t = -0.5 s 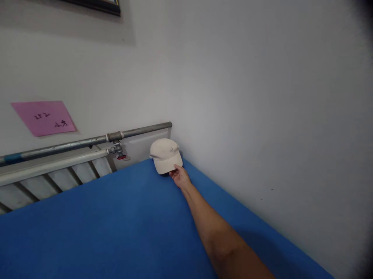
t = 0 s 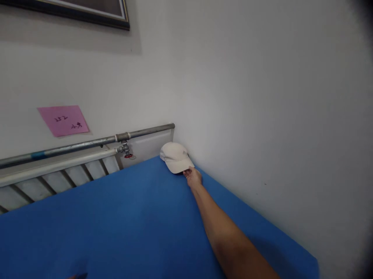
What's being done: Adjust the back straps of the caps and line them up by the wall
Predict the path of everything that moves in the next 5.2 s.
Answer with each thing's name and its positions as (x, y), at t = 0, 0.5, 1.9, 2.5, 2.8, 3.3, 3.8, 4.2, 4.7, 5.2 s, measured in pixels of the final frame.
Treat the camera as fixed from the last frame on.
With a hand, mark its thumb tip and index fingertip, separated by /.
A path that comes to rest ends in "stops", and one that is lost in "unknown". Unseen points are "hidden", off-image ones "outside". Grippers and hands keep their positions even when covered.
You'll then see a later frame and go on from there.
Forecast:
dark navy baseball cap: hidden hidden (37, 260) outside outside outside outside outside outside outside

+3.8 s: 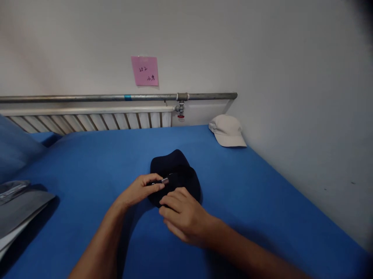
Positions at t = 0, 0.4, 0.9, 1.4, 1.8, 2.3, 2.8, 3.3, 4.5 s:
left hand: (164, 186)/(165, 185) (163, 184)/(165, 185) (160, 186)/(164, 186) (162, 193)/(167, 190) (162, 190)/(163, 190) (164, 191)/(164, 192) (167, 190)/(167, 194) (168, 189)/(167, 194) (170, 195)/(168, 198)
right hand: (169, 218)/(162, 213) (170, 227)/(176, 226) (179, 201)/(173, 200) (178, 189)/(177, 192) (179, 192)/(180, 198) (175, 195)/(175, 201) (176, 195)/(174, 199) (175, 195)/(173, 196) (178, 200)/(174, 191)

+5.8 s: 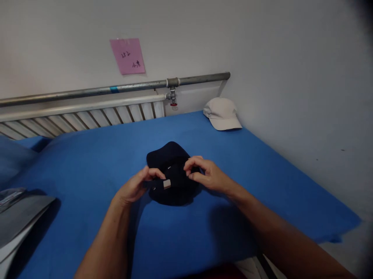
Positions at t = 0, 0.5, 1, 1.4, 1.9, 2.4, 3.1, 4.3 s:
left hand: (151, 167)/(166, 180) (163, 182)/(165, 184) (169, 185)/(169, 185) (168, 186)/(169, 187) (161, 177)/(168, 183) (163, 190)/(170, 188) (164, 195)/(171, 195) (168, 186)/(170, 171)
right hand: (192, 174)/(186, 173) (183, 180)/(178, 174) (171, 188)/(169, 184) (171, 188)/(168, 185) (172, 190)/(165, 182) (174, 184)/(169, 184) (174, 188)/(171, 190) (175, 183)/(172, 181)

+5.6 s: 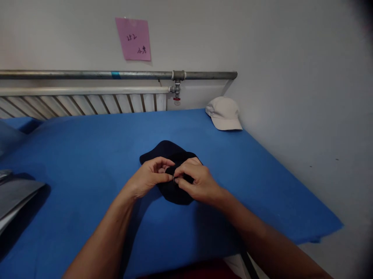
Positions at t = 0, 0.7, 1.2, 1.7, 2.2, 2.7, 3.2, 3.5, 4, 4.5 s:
left hand: (173, 178)/(174, 165) (171, 174)/(170, 162) (171, 174)/(171, 164) (171, 176)/(171, 167) (172, 180)/(173, 170) (167, 177)/(169, 168) (175, 184)/(176, 182) (174, 185)/(176, 184) (174, 189)/(172, 193) (169, 189)/(169, 194)
right hand: (177, 177)/(176, 180) (180, 178)/(177, 174) (180, 178)/(174, 175) (177, 179)/(172, 177) (175, 180)/(170, 169) (184, 180)/(180, 178) (188, 176)/(184, 179) (192, 174)/(183, 173) (195, 175)/(191, 171) (195, 173)/(193, 169)

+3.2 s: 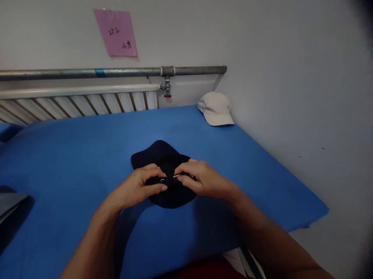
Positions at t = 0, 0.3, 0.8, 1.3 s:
left hand: (167, 185)/(168, 183) (166, 186)/(168, 185) (165, 192)/(164, 196) (160, 192)/(160, 197)
right hand: (180, 176)/(176, 180) (183, 174)/(174, 173) (186, 175)/(182, 171) (186, 173)/(184, 169)

